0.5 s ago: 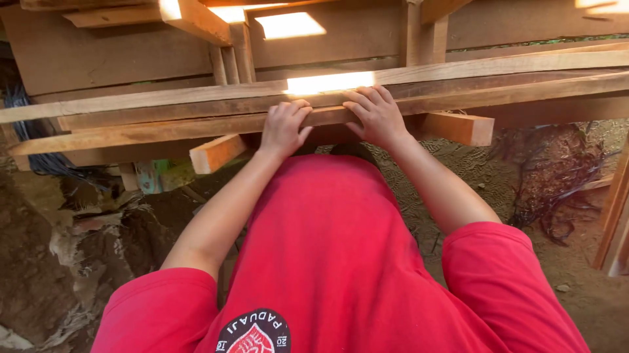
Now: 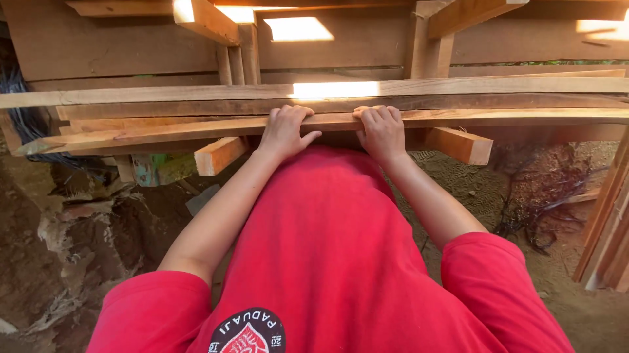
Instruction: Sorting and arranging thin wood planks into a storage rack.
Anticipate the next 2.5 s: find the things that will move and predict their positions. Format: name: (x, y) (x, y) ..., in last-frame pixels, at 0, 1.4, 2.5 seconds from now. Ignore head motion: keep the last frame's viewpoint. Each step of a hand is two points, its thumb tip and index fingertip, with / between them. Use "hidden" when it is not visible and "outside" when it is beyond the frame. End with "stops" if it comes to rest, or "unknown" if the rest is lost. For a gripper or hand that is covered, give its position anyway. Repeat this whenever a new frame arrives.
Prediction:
long thin wood plank: (332, 121) (336, 96) (336, 93)
left hand: (313, 135)/(310, 115) (310, 107)/(309, 86) (316, 106)/(309, 87)
right hand: (355, 123)/(360, 116) (355, 109)/(363, 96) (347, 108)/(368, 98)

